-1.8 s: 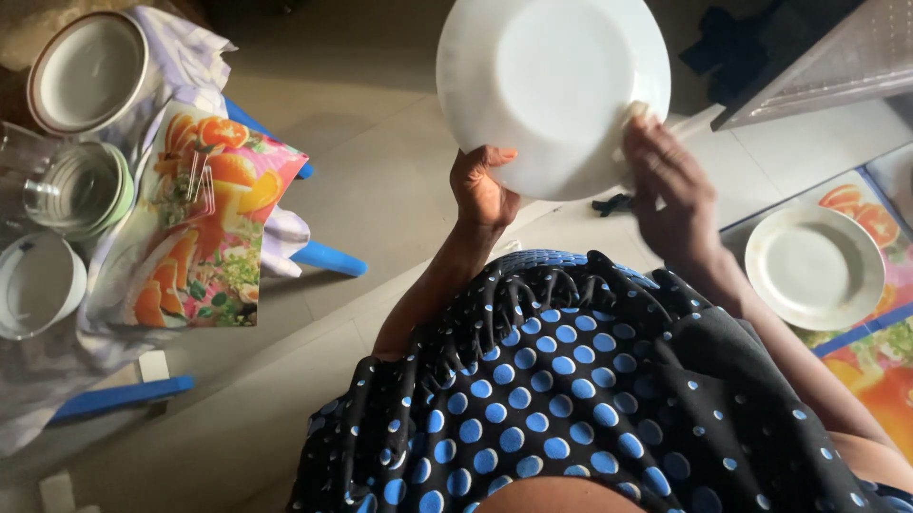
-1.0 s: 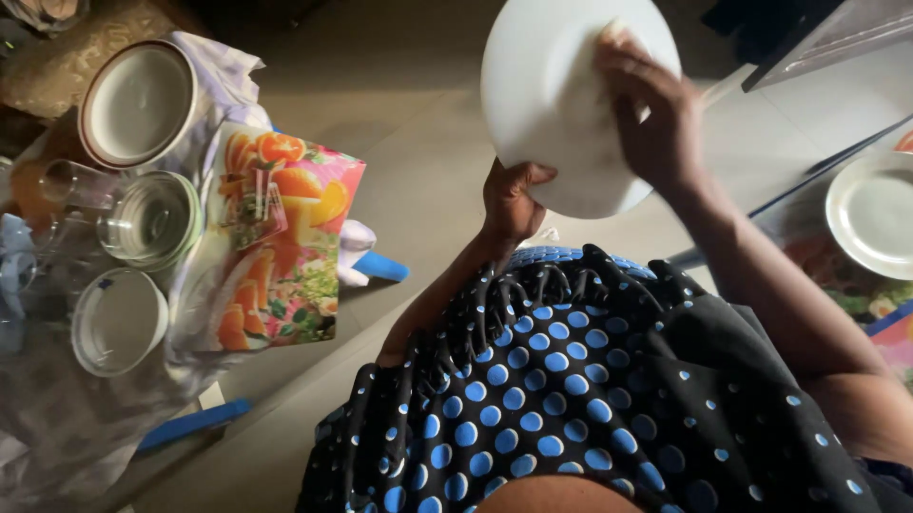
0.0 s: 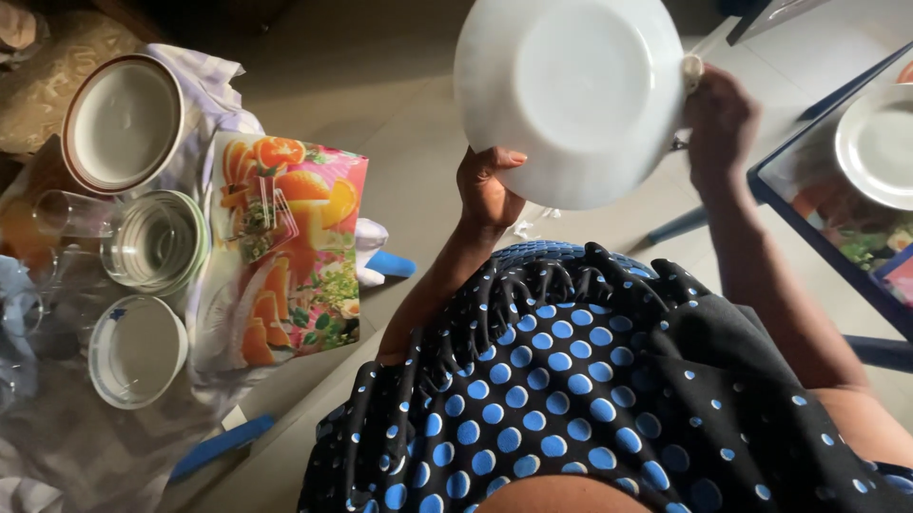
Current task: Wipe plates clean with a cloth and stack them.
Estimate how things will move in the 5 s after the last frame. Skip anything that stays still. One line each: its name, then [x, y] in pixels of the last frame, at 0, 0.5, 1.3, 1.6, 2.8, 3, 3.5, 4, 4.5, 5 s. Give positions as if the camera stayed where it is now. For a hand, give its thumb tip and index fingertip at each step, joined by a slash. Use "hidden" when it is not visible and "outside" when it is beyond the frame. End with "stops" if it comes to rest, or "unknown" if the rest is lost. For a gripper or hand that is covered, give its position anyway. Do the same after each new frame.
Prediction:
white plate with blue floral rim: [571, 88] [596, 102] [577, 88] [591, 91] [577, 92] [581, 97] [584, 89] [583, 50] [598, 63] [581, 73]
small white cloth: [690, 71] [659, 65] [591, 51] [507, 95] [554, 78] [545, 57] [663, 19] [594, 96] [571, 54] [544, 5]
left hand: [508, 159]/[506, 140] [526, 150]/[557, 109] [564, 155]/[564, 135] [572, 163]/[566, 131] [557, 162]/[552, 135] [567, 164]/[563, 142] [575, 163]/[577, 152] [578, 128]/[580, 104] [571, 138]/[566, 113] [557, 149]/[551, 111]
right hand: [703, 95]/[705, 65] [690, 83]/[658, 75] [624, 104]/[590, 98] [549, 130]/[516, 109] [577, 141]/[566, 100] [575, 120]/[557, 65] [670, 55]/[671, 18] [615, 142]/[605, 108] outside [562, 98]/[536, 40]

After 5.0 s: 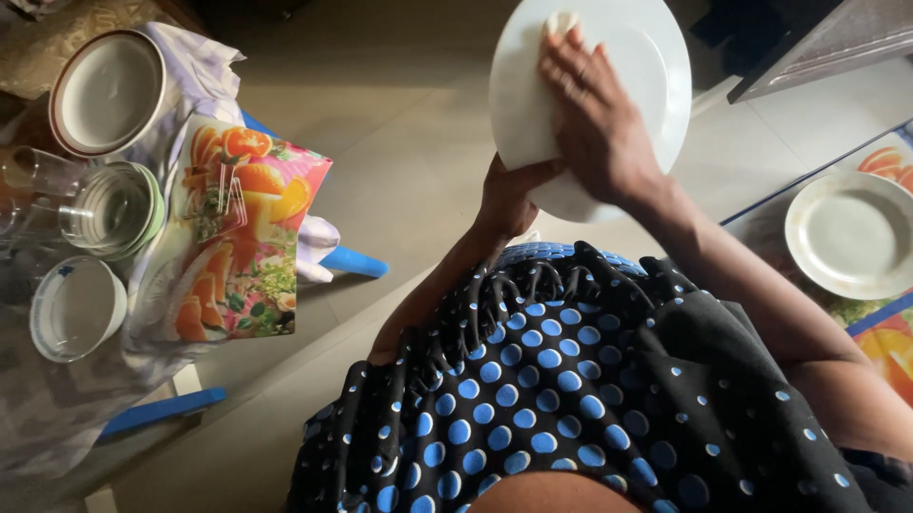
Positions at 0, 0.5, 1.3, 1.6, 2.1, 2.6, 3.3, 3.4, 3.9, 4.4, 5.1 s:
white plate with blue floral rim: [591, 100] [559, 79] [562, 103] [582, 118] [611, 129] [644, 132] [663, 112] [680, 91] [664, 94] [660, 93] [672, 118]
small white cloth: [561, 29] [611, 104] [612, 88] [575, 70] [549, 75] [659, 95] [815, 124] [840, 115] [649, 167] [746, 103] [652, 15]
left hand: [556, 170]/[557, 132] [511, 147]/[505, 110] [511, 167]/[513, 128] [535, 187]/[536, 151] [563, 202]/[569, 167] [590, 210]/[595, 181] [543, 163]/[566, 118] [551, 151]/[561, 88] [606, 124]/[621, 83] [589, 168]/[594, 132] [596, 194]/[609, 145]
right hand: [567, 122]/[548, 62] [618, 162]/[607, 130] [607, 146]/[609, 110] [591, 145]/[557, 99] [571, 148]/[538, 100] [752, 62]/[742, 41] [775, 125]/[766, 87] [787, 123]/[795, 87] [651, 180]/[644, 157] [773, 104]/[757, 84] [664, 54]/[656, 12]

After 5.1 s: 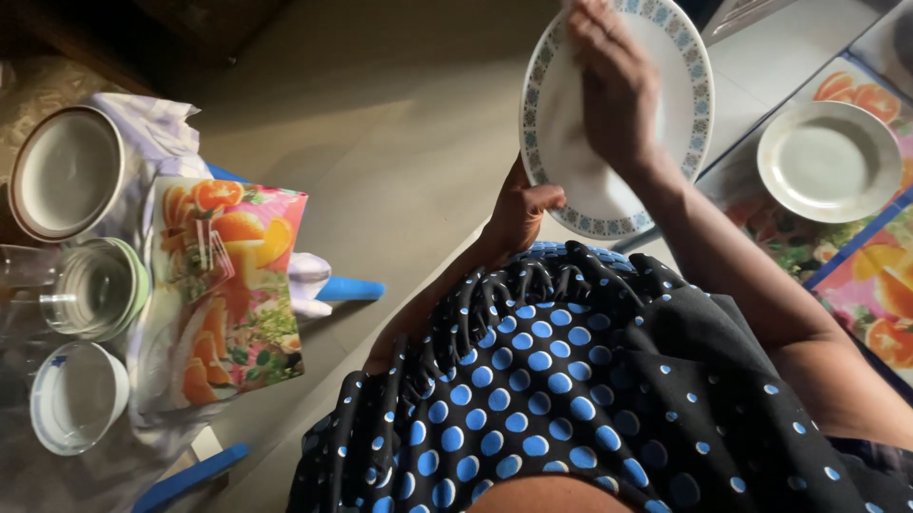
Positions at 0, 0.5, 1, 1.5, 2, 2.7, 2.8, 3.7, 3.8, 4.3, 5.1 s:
white plate with blue floral rim: [616, 114] [591, 106] [592, 116] [564, 100] [580, 98] [569, 70] [576, 69] [669, 90] [666, 91] [674, 84] [699, 115]
small white cloth: [573, 23] [532, 171] [602, 66] [549, 197] [609, 50] [554, 151] [563, 162] [663, 63] [633, 99] [690, 174] [830, 102]
left hand: [557, 201]/[561, 150] [533, 188]/[540, 175] [531, 204]/[536, 190] [516, 189]/[522, 186] [531, 190]/[529, 164] [537, 158]/[520, 116] [545, 157]/[536, 120] [600, 174]/[608, 138] [598, 170]/[611, 147] [599, 163]/[601, 163] [603, 172]/[601, 175]
right hand: [594, 57]/[576, 19] [562, 195]/[545, 186] [634, 79]/[618, 71] [581, 205]/[561, 203] [648, 74]/[628, 53] [577, 194]/[570, 164] [588, 196]/[573, 176] [680, 99]/[673, 68] [656, 136]/[643, 106] [706, 177]/[698, 176] [831, 123]/[846, 110]

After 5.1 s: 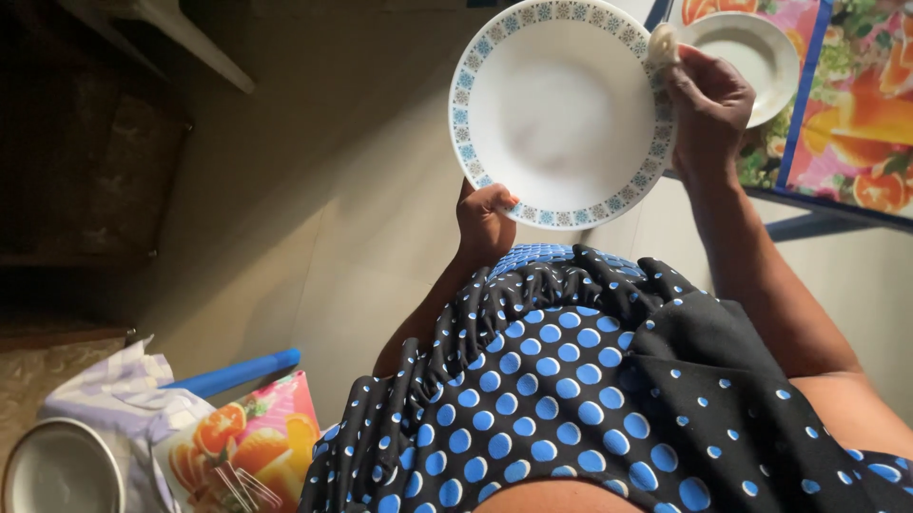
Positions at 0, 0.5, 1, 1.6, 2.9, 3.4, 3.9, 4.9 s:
white plate with blue floral rim: [564, 114] [591, 105] [604, 110] [652, 108] [675, 98] [692, 109] [734, 119] [780, 92]
small white cloth: [662, 51] [698, 72] [737, 93] outside [729, 210] [716, 232] [740, 245] [805, 222]
left hand: [513, 200]/[513, 204] [537, 196]/[533, 202] [536, 197]/[530, 165] [572, 196]/[581, 149] [593, 177]/[592, 177] [599, 170]/[595, 172] [621, 176]/[635, 168] [669, 146]/[675, 138]
right hand: [674, 67]/[679, 51] [724, 118]/[696, 98] [740, 114]/[745, 84] [729, 16]/outside [717, 186]/[727, 159] [743, 178]/[743, 154] [770, 200]/[780, 175] [843, 166]/[843, 148]

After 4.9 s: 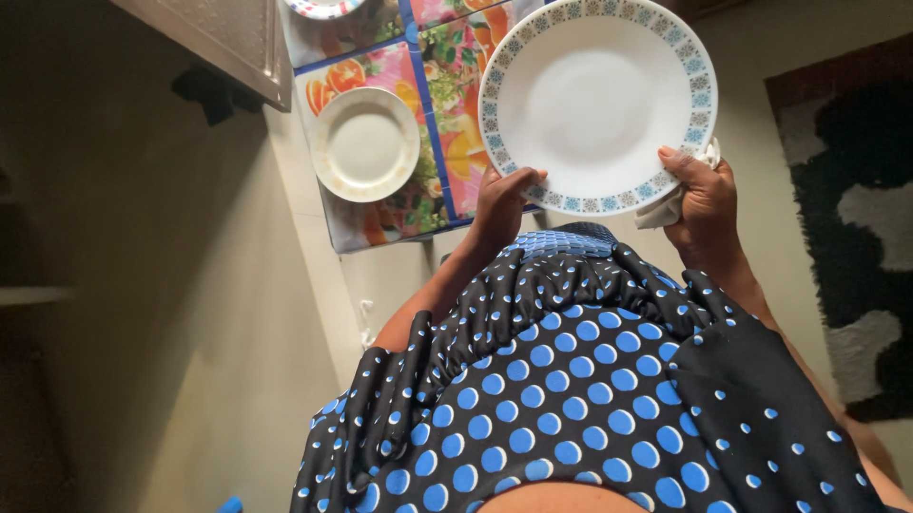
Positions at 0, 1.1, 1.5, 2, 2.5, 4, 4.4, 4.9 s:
white plate with blue floral rim: [598, 104] [594, 101] [583, 96] [613, 82] [604, 91] [591, 47] [562, 68] [496, 73]
small white cloth: [668, 202] [671, 186] [680, 170] [733, 153] [725, 165] outside [675, 29] [563, 33]
left hand: [536, 174]/[538, 164] [540, 178]/[537, 168] [550, 182]/[553, 182] [579, 180]/[568, 166] [573, 189]/[567, 178] [612, 133]/[596, 119] [563, 139]/[558, 126] [499, 128]/[487, 125]
right hand: [672, 149]/[665, 134] [663, 136]/[651, 126] [665, 118]/[650, 111] [714, 103]/[697, 95] [700, 114]/[680, 104] outside [633, 31]/[619, 23] [536, 41]/[525, 35]

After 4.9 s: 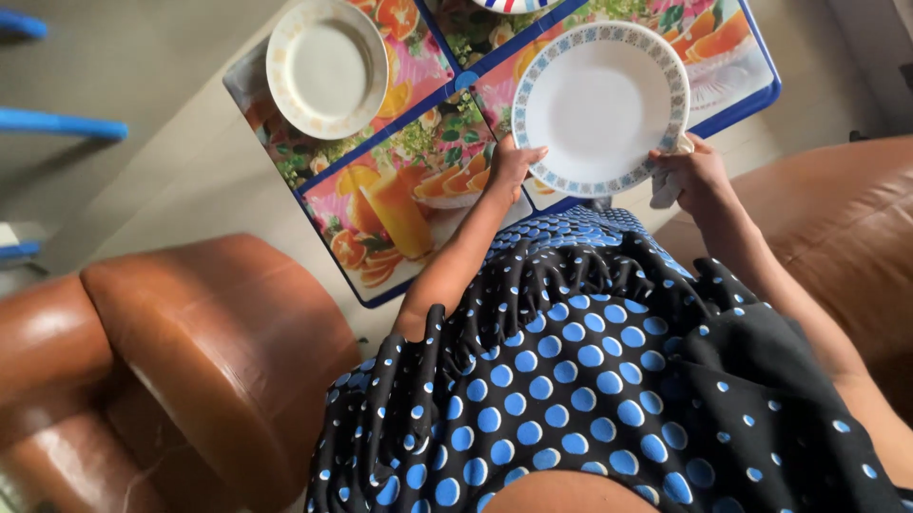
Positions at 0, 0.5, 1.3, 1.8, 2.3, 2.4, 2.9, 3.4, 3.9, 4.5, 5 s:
white plate with blue floral rim: [601, 108] [594, 41] stops
small white cloth: [668, 180] [677, 77] [677, 61] [678, 59] [694, 20] [698, 15] [592, 53] [578, 96] [525, 192] [446, 279] [259, 361]
left hand: [545, 151]/[542, 134] [555, 79]/[545, 66] [553, 80]/[541, 75] [556, 82]/[541, 80] [546, 79]/[513, 80] [539, 71]/[511, 74] [575, 39]/[599, 33] [605, 88]/[583, 39] [569, 187]/[532, 123] [470, 267]/[436, 216] [296, 342]/[242, 303]
right hand: [652, 154]/[655, 136] [651, 57]/[654, 46] [646, 54]/[651, 46] [648, 53]/[655, 40] [663, 39]/[689, 23] [673, 27]/[693, 15] [604, 44]/[581, 26] [566, 140]/[570, 36] [502, 259]/[500, 154] [422, 332]/[396, 273] [244, 420]/[209, 356]

